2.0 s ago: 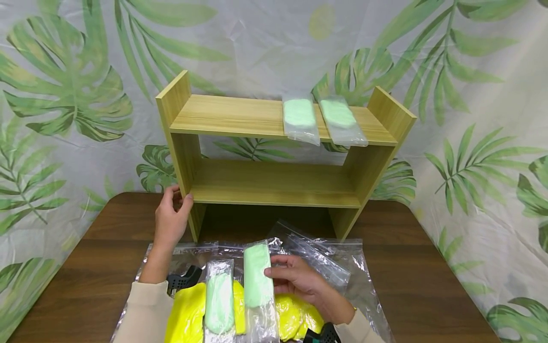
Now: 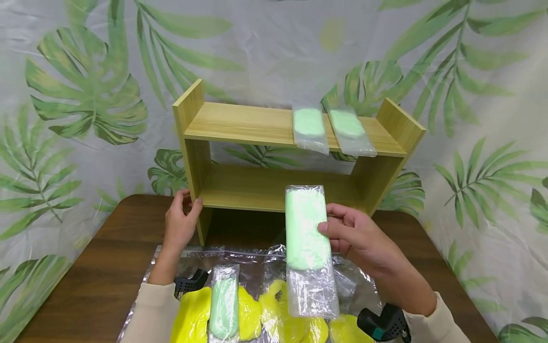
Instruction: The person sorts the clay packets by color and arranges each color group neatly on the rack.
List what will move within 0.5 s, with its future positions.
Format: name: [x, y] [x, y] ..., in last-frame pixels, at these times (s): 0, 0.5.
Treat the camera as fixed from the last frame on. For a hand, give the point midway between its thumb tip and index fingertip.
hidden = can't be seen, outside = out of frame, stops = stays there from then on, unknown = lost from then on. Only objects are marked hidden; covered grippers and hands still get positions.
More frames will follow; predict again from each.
green clay packet: [308, 244] [318, 218]
right hand: [318, 222] [330, 193]

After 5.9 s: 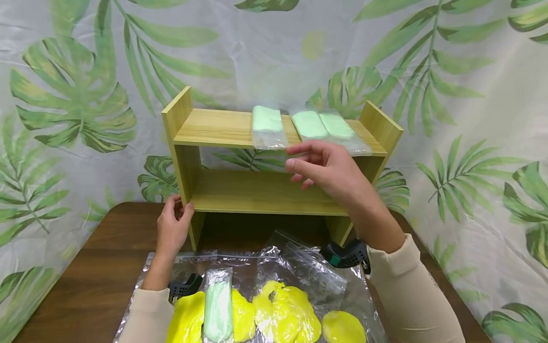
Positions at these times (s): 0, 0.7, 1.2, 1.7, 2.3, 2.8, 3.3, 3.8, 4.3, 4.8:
green clay packet: [218, 310] [218, 310] [218, 310] [218, 310] [218, 310] [218, 310] [219, 309] [216, 310] [219, 305] [226, 300]
right hand: [290, 160] [277, 223] [262, 247] [251, 263] [239, 278] [235, 290] [233, 293] [231, 294] [232, 289] [235, 283]

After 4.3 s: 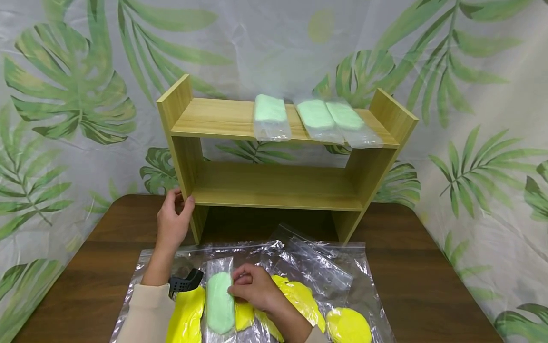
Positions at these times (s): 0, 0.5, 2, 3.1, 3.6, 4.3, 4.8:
green clay packet: [220, 302] [227, 297] [227, 298] [235, 286] [246, 267] [253, 253] [260, 236]
right hand: [234, 284] [237, 278] [237, 279] [248, 265] [262, 247] [272, 234] [278, 215]

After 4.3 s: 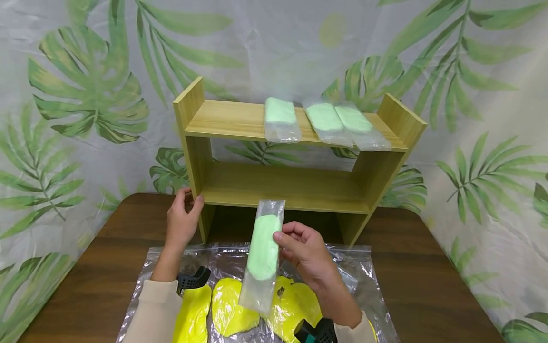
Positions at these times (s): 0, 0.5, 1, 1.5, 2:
green clay packet: [263, 252] [272, 233] [287, 204] [288, 167] [271, 110]
right hand: [280, 234] [287, 215] [302, 188] [302, 150] [284, 94]

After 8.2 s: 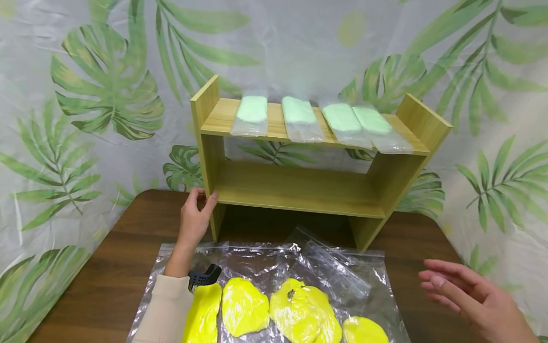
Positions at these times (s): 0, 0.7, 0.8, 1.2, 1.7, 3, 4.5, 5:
round yellow clay in clear bag: [364, 330] [364, 330] [364, 330] [364, 330] [364, 330] [384, 329] [402, 317] [416, 306]
right hand: [430, 270] [412, 298] [412, 300] [412, 312] unknown

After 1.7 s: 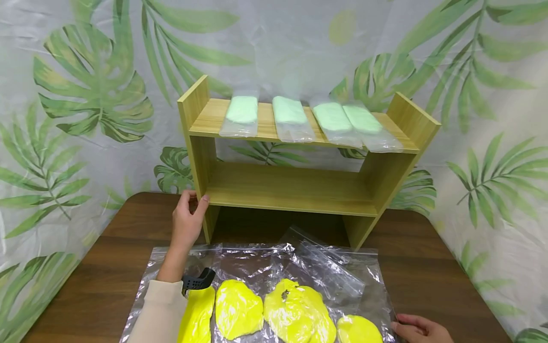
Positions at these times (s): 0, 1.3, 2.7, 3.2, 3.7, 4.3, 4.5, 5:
round yellow clay in clear bag: [359, 329] [378, 327] [394, 314] [407, 304] [410, 283] [383, 234] [373, 224] [351, 197]

